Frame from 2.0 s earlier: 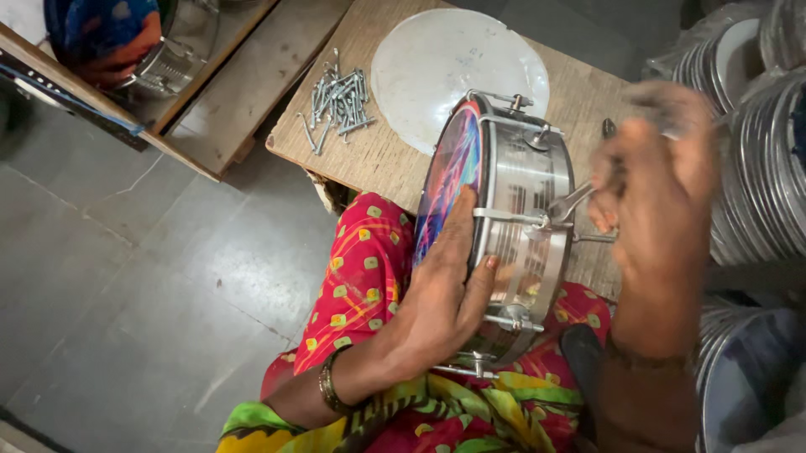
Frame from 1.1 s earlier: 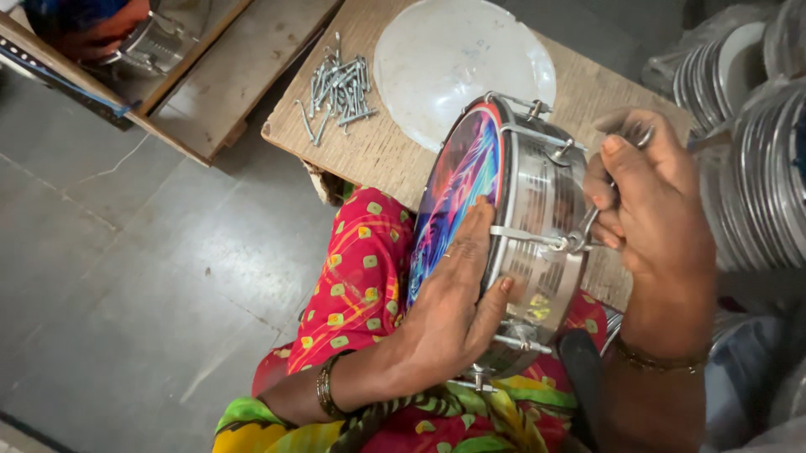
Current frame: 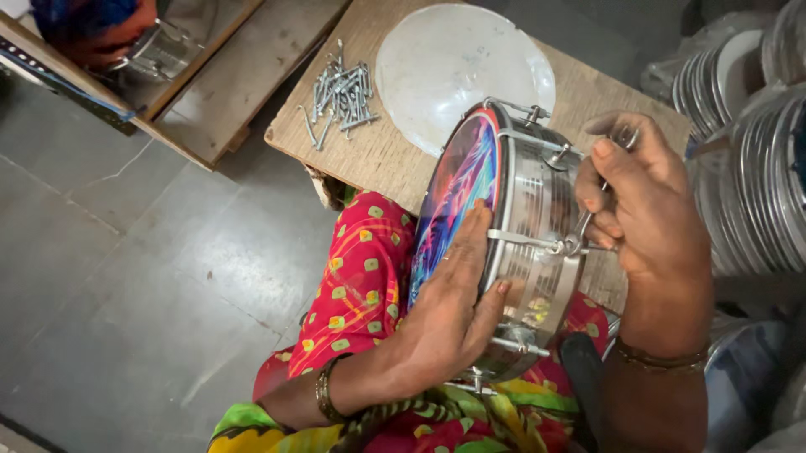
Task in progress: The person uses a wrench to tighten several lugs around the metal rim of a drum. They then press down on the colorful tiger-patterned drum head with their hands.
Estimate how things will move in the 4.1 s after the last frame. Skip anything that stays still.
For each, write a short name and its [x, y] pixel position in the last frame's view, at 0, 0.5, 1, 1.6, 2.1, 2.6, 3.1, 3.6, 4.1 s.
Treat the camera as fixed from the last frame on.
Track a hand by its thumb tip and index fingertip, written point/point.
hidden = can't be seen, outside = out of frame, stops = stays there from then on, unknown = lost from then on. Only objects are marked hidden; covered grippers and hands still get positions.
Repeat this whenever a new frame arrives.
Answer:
metal drum with colorful tiger head: [500, 239] [496, 240] [494, 237] [495, 241] [498, 232] [497, 233] [492, 236] [485, 269] [485, 266]
large silver open-end wrench: [600, 189] [631, 294] [603, 202] [631, 283] [651, 292] [653, 243] [616, 200] [708, 213] [596, 189]
left hand: [499, 286]/[476, 213] [499, 287]/[478, 214] [503, 294]/[480, 217] [502, 283]/[478, 209] [506, 287]/[484, 208] [505, 292]/[487, 213] [502, 275]/[468, 198] [525, 268]/[458, 161] [515, 260]/[470, 169]
right hand: [607, 138]/[599, 128] [670, 287]/[707, 260] [601, 152]/[593, 140] [669, 281]/[706, 256] [674, 307]/[753, 296] [687, 205]/[705, 184] [633, 161]/[644, 131] [748, 177]/[778, 151] [621, 165]/[643, 152]

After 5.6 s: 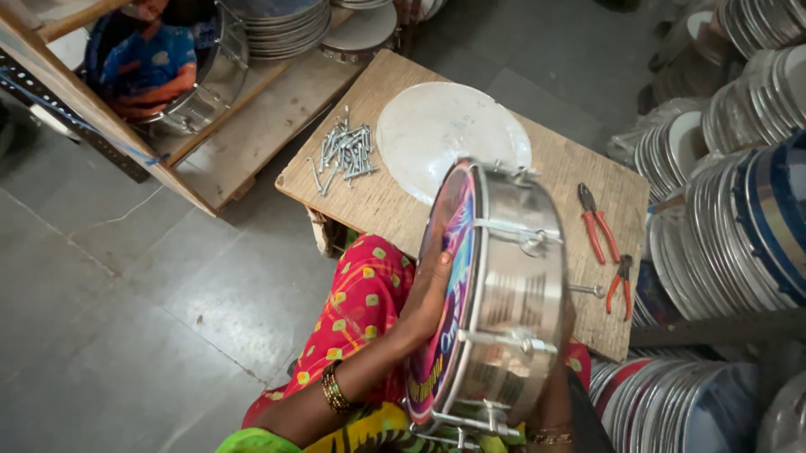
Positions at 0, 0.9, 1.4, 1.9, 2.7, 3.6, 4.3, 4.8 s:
metal drum with colorful tiger head: [491, 299] [488, 254] [482, 246] stops
large silver open-end wrench: hidden hidden hidden hidden hidden [594, 322] [576, 251] [590, 341]
left hand: [444, 256]/[438, 223] [514, 300]/[494, 220] [501, 283]/[455, 233] [496, 284]/[452, 266] [491, 283]/[497, 261] [499, 288]/[502, 269] [497, 290]/[500, 274] [499, 294]/[504, 276]
right hand: [539, 287]/[521, 282] [552, 248]/[522, 234] [539, 249]/[539, 242] [536, 255]/[537, 249] [618, 273]/[613, 275] [627, 332]/[656, 319] [600, 212]/[597, 197] [613, 354]/[640, 360]

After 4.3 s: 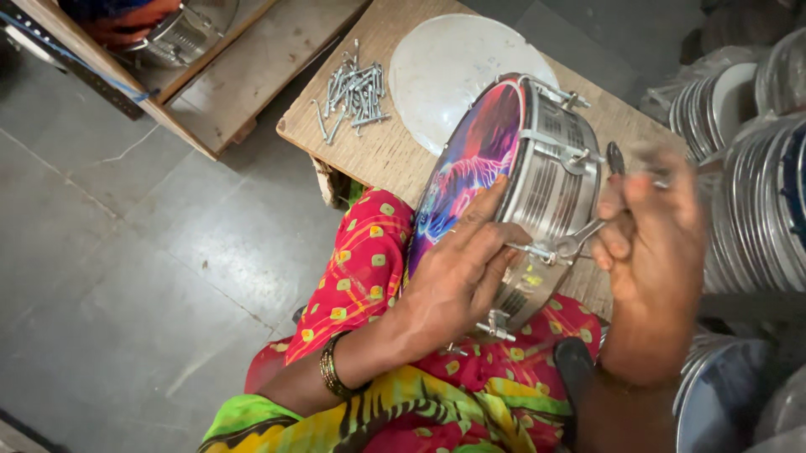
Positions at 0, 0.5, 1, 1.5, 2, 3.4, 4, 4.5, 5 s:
large silver open-end wrench: [611, 215] [613, 318] [616, 233] [603, 313] [621, 223] [626, 269] [607, 323] [609, 225] [601, 325]
left hand: [514, 254]/[519, 236] [516, 257]/[524, 238] [514, 258]/[520, 240] [509, 253]/[523, 231] [504, 258]/[531, 226] stops
right hand: [649, 171]/[648, 152] [639, 335]/[671, 345] [640, 200]/[658, 183] [619, 322]/[645, 331] [664, 178]/[661, 169] [646, 257]/[685, 241] [615, 339]/[662, 337] [628, 181]/[631, 161] [624, 337]/[656, 333]

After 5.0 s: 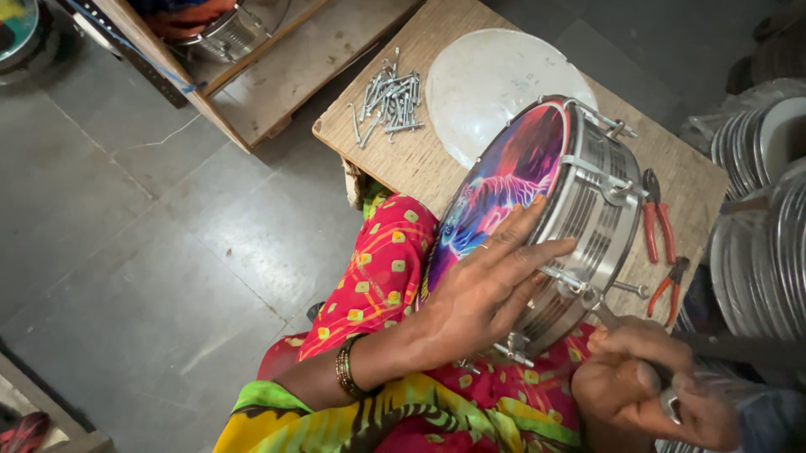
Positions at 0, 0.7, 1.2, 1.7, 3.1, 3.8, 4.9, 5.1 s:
metal drum with colorful tiger head: [534, 229] [528, 235] [524, 237] [522, 244] [539, 226] [537, 234] stops
large silver open-end wrench: [630, 350] [687, 316] [660, 287] [682, 331] [669, 276] [648, 344] [670, 330] [679, 279]
left hand: [540, 280]/[568, 240] [545, 282]/[566, 239] [552, 289]/[569, 250] [554, 288]/[570, 251] [542, 283]/[571, 244] [547, 284]/[571, 246] [549, 284]/[572, 250] [553, 291]/[581, 249]
right hand: [654, 365]/[689, 364] [747, 331]/[690, 312] [702, 256]/[662, 282] [708, 326]/[665, 318] [705, 254]/[719, 227] [660, 340]/[709, 332] [696, 336]/[742, 317] [699, 257]/[729, 232]

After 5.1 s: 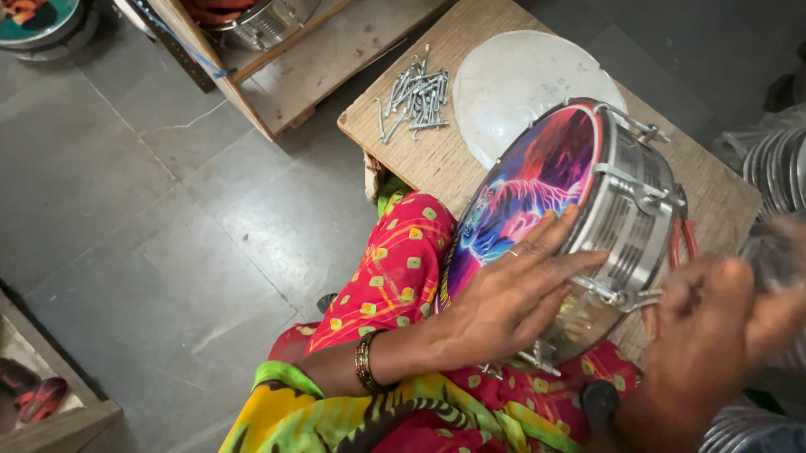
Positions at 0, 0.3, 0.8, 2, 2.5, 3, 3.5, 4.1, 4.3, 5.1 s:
metal drum with colorful tiger head: [558, 234] [554, 237] [550, 237] [559, 223] [549, 250] [545, 246] [541, 246] [542, 250] stops
large silver open-end wrench: [699, 287] [709, 291] [693, 340] [708, 301] [668, 315] [735, 356] [663, 318] [676, 296] [659, 247] [640, 249]
left hand: [568, 292]/[601, 250] [559, 282]/[593, 243] [560, 291]/[592, 251] [565, 282]/[596, 239] [606, 270]/[580, 167] [545, 255]/[546, 181] [518, 307]/[512, 229] [521, 325]/[523, 252] [521, 321]/[523, 248] [523, 320]/[527, 247]
right hand: [722, 266]/[754, 242] [740, 235]/[769, 201] [720, 344]/[794, 342] [742, 286]/[787, 259] [695, 296]/[738, 277] [774, 371]/outside [696, 326]/[741, 309] [685, 285]/[731, 259] [688, 205]/[687, 174] [652, 217]/[648, 182]

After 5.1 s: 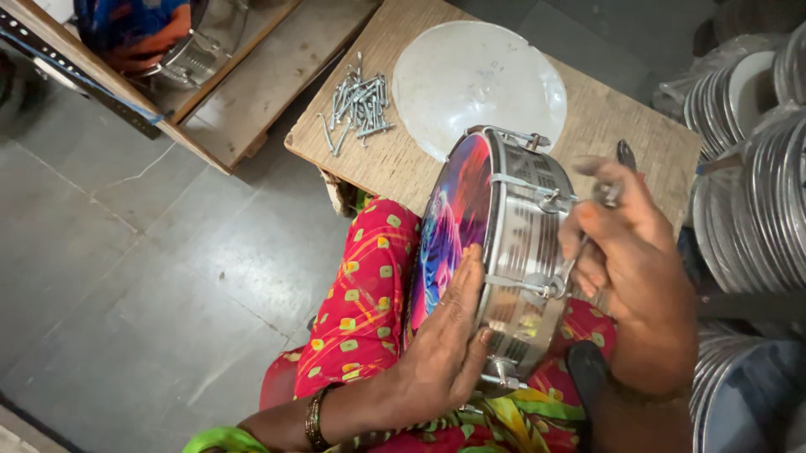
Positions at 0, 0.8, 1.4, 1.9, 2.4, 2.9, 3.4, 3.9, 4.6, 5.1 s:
large silver open-end wrench: [583, 239] [603, 346] [666, 297] [608, 262] [628, 328] [580, 239] [607, 338] [601, 257] [624, 288] [645, 334]
left hand: [483, 331]/[470, 259] [483, 334]/[469, 265] [474, 329]/[460, 256] [483, 332]/[470, 262] [475, 334]/[461, 262] [483, 333]/[470, 262] [480, 336]/[471, 265] [480, 336]/[476, 261] [481, 335]/[461, 248] [485, 342]/[453, 246]
right hand: [588, 206]/[580, 171] [618, 367]/[626, 354] [676, 270]/[718, 232] [624, 239]/[639, 199] [625, 309]/[666, 306] [593, 199]/[579, 171] [631, 330]/[666, 317] [625, 215]/[623, 180] [652, 276]/[666, 249] [669, 319]/[694, 292]

